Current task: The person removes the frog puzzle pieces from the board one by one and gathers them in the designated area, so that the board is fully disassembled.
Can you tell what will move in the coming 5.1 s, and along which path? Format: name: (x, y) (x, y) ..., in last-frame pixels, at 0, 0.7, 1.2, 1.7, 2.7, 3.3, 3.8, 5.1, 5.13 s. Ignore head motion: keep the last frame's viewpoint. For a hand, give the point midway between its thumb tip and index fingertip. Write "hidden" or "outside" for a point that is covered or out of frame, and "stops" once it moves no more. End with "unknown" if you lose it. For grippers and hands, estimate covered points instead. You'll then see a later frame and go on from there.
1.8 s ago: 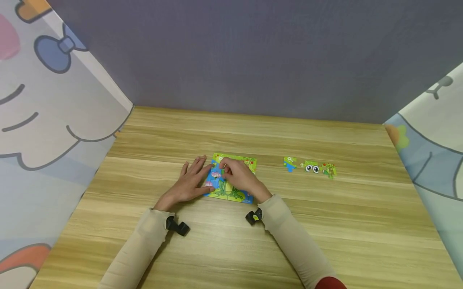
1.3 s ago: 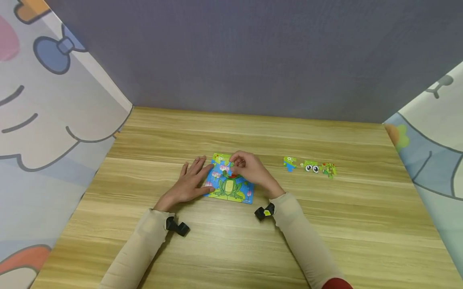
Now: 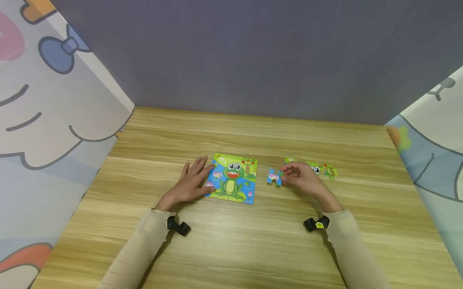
blue lotus puzzle piece: (275, 177) (289, 180) stops
right hand: (282, 177) (298, 180) (299, 179) (299, 177) (241, 172) (228, 177) stops

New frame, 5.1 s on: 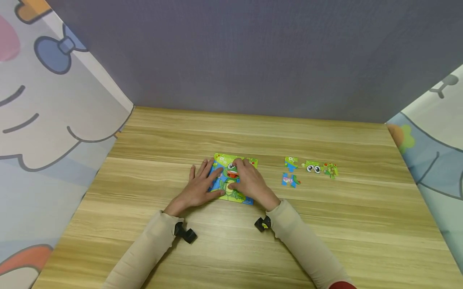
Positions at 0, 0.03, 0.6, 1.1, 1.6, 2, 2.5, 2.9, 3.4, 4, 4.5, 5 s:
frog mouth puzzle piece: (231, 174) (231, 174) (231, 173) (234, 173) (265, 172) (285, 174) (307, 180) (312, 185) stops
right hand: (229, 178) (229, 178) (228, 173) (236, 167) (269, 165) (292, 168) (314, 175) (320, 179) (320, 180) (322, 180) (321, 177) (302, 167)

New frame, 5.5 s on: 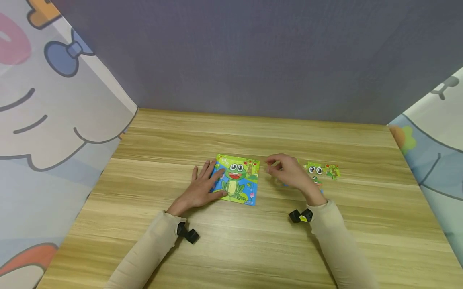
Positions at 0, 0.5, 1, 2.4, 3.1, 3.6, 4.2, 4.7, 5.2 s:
blue and green pond puzzle piece: (250, 181) (250, 181) (250, 181) (249, 179) (251, 177) (259, 174) (287, 173) (310, 176) (328, 180)
right hand: (267, 167) (247, 174) (244, 183) (242, 182) (249, 176) (262, 170) (292, 168) (317, 173) (335, 178)

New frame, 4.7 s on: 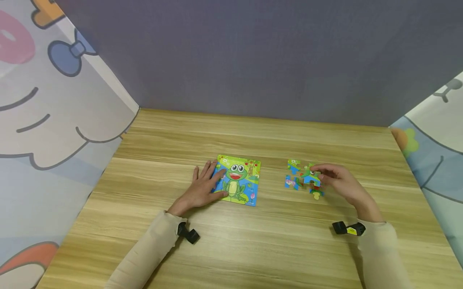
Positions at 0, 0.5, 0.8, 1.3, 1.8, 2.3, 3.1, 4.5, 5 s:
blue and green pond puzzle piece: (311, 177) (330, 182) (337, 186) (340, 190) stops
right hand: (318, 175) (336, 180) (344, 183) (347, 188) (346, 188) (343, 191) (340, 191) (274, 176) (226, 185)

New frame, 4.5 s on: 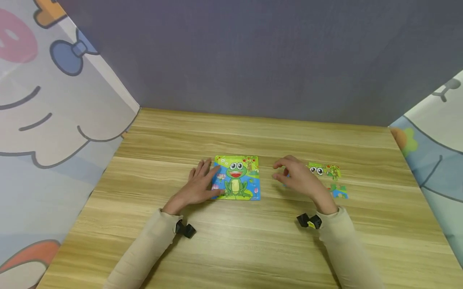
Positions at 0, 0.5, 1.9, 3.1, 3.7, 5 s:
lotus and lily pad corner puzzle piece: (218, 189) (218, 189) (218, 188) (240, 188) (264, 194) (293, 199)
right hand: (274, 174) (226, 184) (217, 187) (242, 182) (269, 189) (297, 196)

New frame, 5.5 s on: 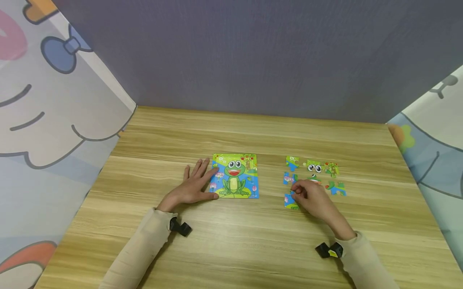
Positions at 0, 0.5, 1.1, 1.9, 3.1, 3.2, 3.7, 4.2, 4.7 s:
right hand: (295, 197) (294, 193) (269, 182) (238, 181) (234, 191) (234, 191) (233, 191) (235, 188) (238, 185)

